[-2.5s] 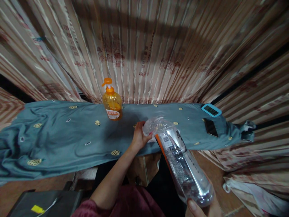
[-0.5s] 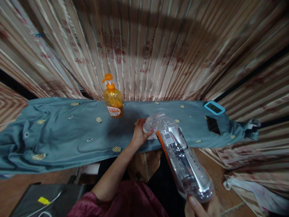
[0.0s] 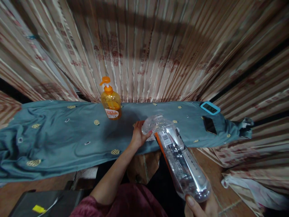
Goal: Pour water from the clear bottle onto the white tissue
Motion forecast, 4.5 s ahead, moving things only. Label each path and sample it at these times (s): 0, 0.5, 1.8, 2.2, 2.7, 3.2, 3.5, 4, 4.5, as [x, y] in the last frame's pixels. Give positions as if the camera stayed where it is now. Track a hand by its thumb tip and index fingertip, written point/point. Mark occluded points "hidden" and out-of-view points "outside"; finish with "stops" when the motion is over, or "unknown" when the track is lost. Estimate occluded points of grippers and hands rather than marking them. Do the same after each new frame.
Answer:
right hand: [189, 187]/[196, 165] [189, 187]/[196, 167] [184, 192]/[195, 168] [184, 191]/[195, 168] [190, 186]/[197, 166] [190, 185]/[197, 165] stops

